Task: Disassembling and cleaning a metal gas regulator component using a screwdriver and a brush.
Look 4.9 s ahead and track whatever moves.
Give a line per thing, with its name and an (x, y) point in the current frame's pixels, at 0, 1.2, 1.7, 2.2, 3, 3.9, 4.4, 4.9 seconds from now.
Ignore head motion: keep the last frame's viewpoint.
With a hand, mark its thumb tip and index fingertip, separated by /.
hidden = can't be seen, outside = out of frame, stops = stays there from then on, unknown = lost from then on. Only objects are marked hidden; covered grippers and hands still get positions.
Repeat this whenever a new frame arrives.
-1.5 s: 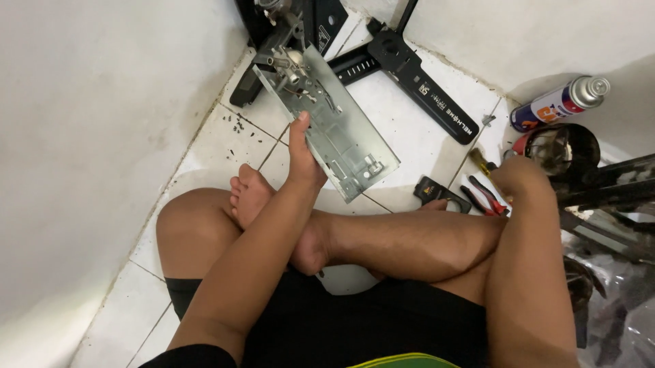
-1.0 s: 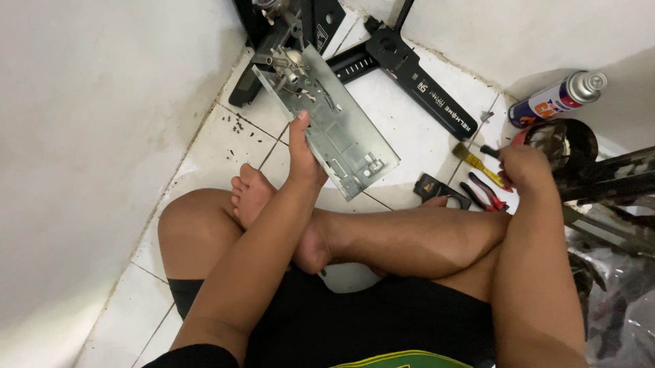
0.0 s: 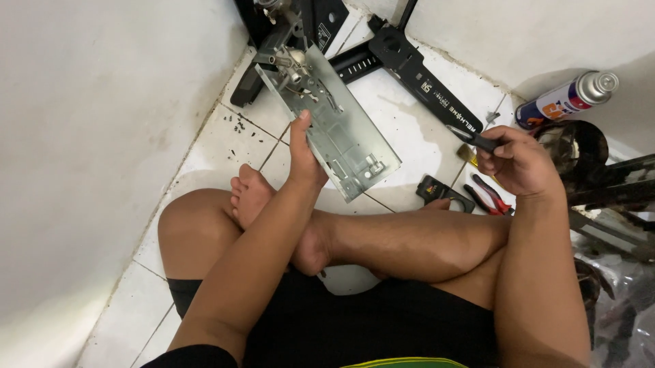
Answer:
silver metal tray with gas regulator: (331, 122) (334, 148) (338, 146) (340, 157) stops
black-handled screwdriver: (480, 141) (481, 159) (477, 149) (452, 116) (395, 141) (397, 146) (400, 153) (424, 143)
yellow paintbrush with red tip: (473, 159) (472, 159) (471, 152) (433, 128) (353, 155) (359, 156) (361, 161) (350, 164)
left hand: (301, 117)/(326, 108) (334, 145)/(313, 150) (337, 149)/(303, 143) (348, 134)/(316, 107) (349, 127)/(352, 126) (355, 136)/(359, 124) (367, 145)/(367, 135) (359, 137)/(360, 134)
right hand: (504, 155)/(485, 141) (490, 171)/(496, 167) (485, 160)/(487, 158) (422, 136)/(438, 128) (396, 147)/(396, 147) (394, 152)/(402, 147) (397, 157)/(406, 150) (425, 154)/(427, 148)

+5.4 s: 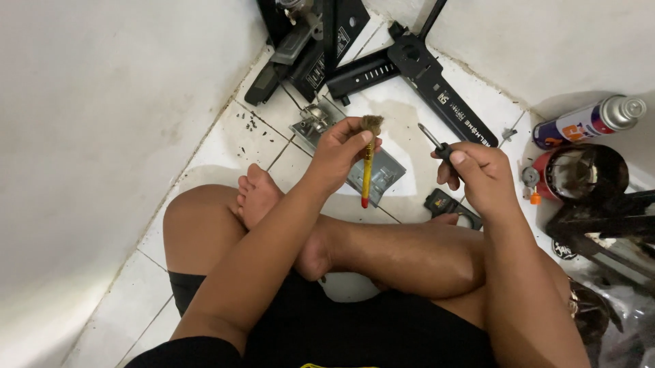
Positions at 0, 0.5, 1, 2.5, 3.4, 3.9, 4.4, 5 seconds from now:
black-handled screwdriver: (441, 149) (405, 150) (394, 157) (403, 148) (411, 144) (397, 163) (536, 156) (514, 149)
yellow paintbrush with red tip: (368, 159) (370, 154) (373, 154) (376, 159) (371, 157) (368, 138) (525, 143) (519, 168)
left hand: (368, 132)/(372, 127) (369, 131)/(367, 121) (371, 132)/(367, 125) (365, 125)/(373, 118) (363, 125)/(368, 114) (350, 119)/(349, 106) (355, 136)/(356, 117) (319, 137)/(287, 125)
right hand: (455, 154)/(438, 165) (410, 159)/(408, 160) (394, 164)/(398, 164) (405, 156)/(412, 148) (414, 153)/(415, 141) (382, 181)/(389, 159) (526, 165)/(544, 150) (538, 184)/(541, 183)

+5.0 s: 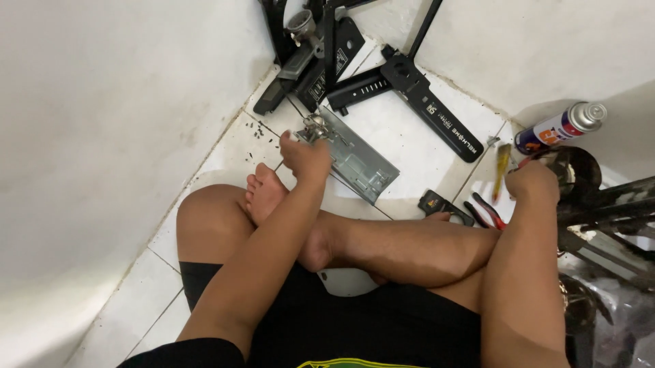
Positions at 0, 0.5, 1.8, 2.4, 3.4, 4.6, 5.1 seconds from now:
silver metal tray with gas regulator: (348, 155) (352, 152) (366, 134) (363, 144) (364, 148) (365, 127) (366, 113)
black-handled screwdriver: (495, 155) (479, 150) (421, 167) (424, 138) (410, 141) (430, 128) (427, 131)
left hand: (318, 143)/(288, 132) (332, 157)/(314, 150) (347, 139)/(341, 116) (339, 136)/(338, 127) (342, 136)/(338, 129) (364, 129)/(329, 110) (388, 156)/(343, 110)
right hand: (519, 188)/(522, 187) (474, 161)/(483, 153) (416, 181)/(404, 167) (423, 154)/(425, 131) (414, 146)/(406, 132) (431, 136)/(431, 119) (423, 140)/(429, 119)

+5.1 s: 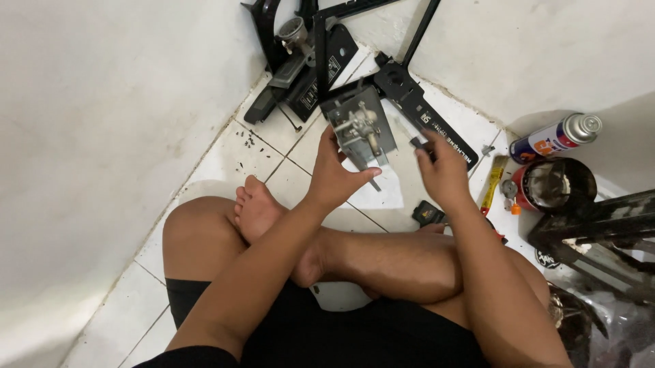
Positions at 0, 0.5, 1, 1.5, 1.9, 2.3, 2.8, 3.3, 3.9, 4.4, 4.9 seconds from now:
silver metal tray with gas regulator: (360, 131) (367, 149) (357, 133) (348, 135) (347, 142) (348, 141) (348, 143) (368, 152) (370, 149) (384, 147) (377, 151)
black-handled screwdriver: (422, 145) (439, 141) (446, 142) (449, 146) (433, 166) (421, 177) (415, 177) hidden hidden hidden hidden
left hand: (383, 172)/(337, 124) (378, 171)/(339, 124) (375, 164)/(330, 118) (323, 137)/(318, 123) (313, 141)/(316, 125) (327, 144)/(326, 125) (335, 146)/(325, 126) (347, 157)/(344, 125) (345, 152)/(344, 129) (355, 152)/(352, 130) (347, 153)/(349, 136)
right hand: (418, 154)/(423, 133) (436, 149)/(441, 132) (440, 151)/(447, 136) (431, 146)/(431, 134) (437, 153)/(411, 144) (426, 180)/(399, 164) (413, 195)/(396, 168) (409, 188)/(393, 165) (408, 179)/(397, 157) (439, 165)/(417, 159) (419, 175)/(416, 161)

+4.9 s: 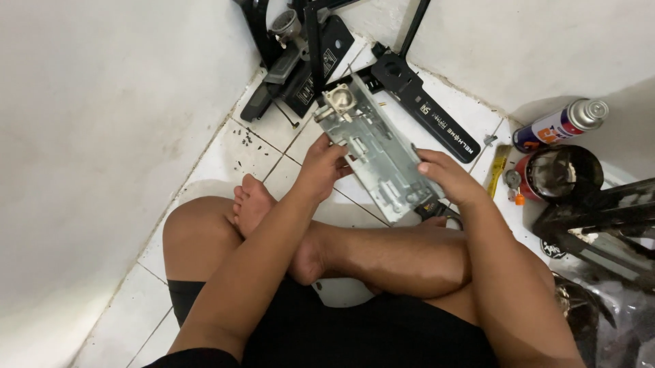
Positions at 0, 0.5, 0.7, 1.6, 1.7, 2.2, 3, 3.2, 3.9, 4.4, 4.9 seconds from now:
silver metal tray with gas regulator: (377, 148) (351, 133) (352, 132) (333, 129) (339, 133) (373, 155) (371, 133) (373, 132) stops
left hand: (345, 151)/(347, 133) (325, 147)/(314, 130) (333, 147)/(317, 129) (319, 148)/(298, 132) (323, 150)/(302, 136) (342, 156)/(339, 132) (331, 126)/(323, 113) (327, 125)/(326, 118) (317, 125)/(322, 108) (321, 124)/(324, 111) (294, 120)/(327, 121)
right hand: (420, 171)/(417, 157) (432, 178)/(427, 169) (435, 175)/(430, 163) (447, 157)/(460, 145) (443, 153)/(457, 142) (436, 149)/(400, 156) (394, 182)/(400, 136) (397, 184)/(401, 136) (393, 172)/(418, 123) (384, 163)/(409, 124) (386, 164)/(410, 123)

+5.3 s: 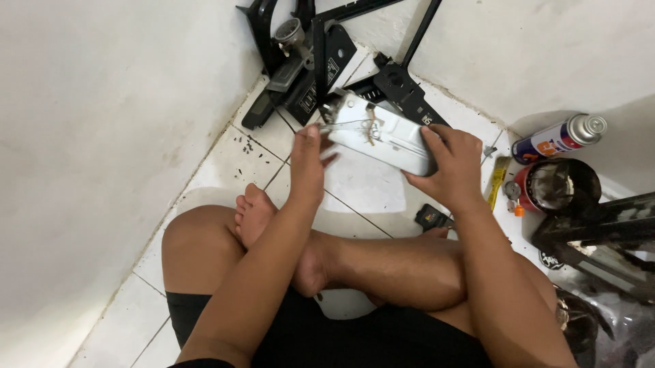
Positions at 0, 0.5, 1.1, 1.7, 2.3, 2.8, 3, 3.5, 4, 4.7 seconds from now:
silver metal tray with gas regulator: (379, 133) (395, 171) (395, 171) (396, 165) (393, 171) (395, 171) (396, 172) (410, 172) (428, 131) (424, 135)
left hand: (309, 127)/(318, 125) (346, 146)/(342, 120) (337, 130)/(341, 122) (364, 149)/(350, 127) (337, 127)/(340, 129) (351, 138)/(346, 130) (349, 138)/(344, 125) (330, 133)/(342, 140) (341, 131)/(350, 148) (359, 146)/(342, 127)
right hand: (401, 170)/(421, 126) (432, 207)/(425, 165) (426, 211)/(422, 165) (420, 201)/(419, 162) (424, 207)/(418, 165) (426, 201)/(421, 163) (429, 198)/(423, 163) (533, 182)/(462, 141) (454, 156)/(483, 123) (487, 134)/(455, 121)

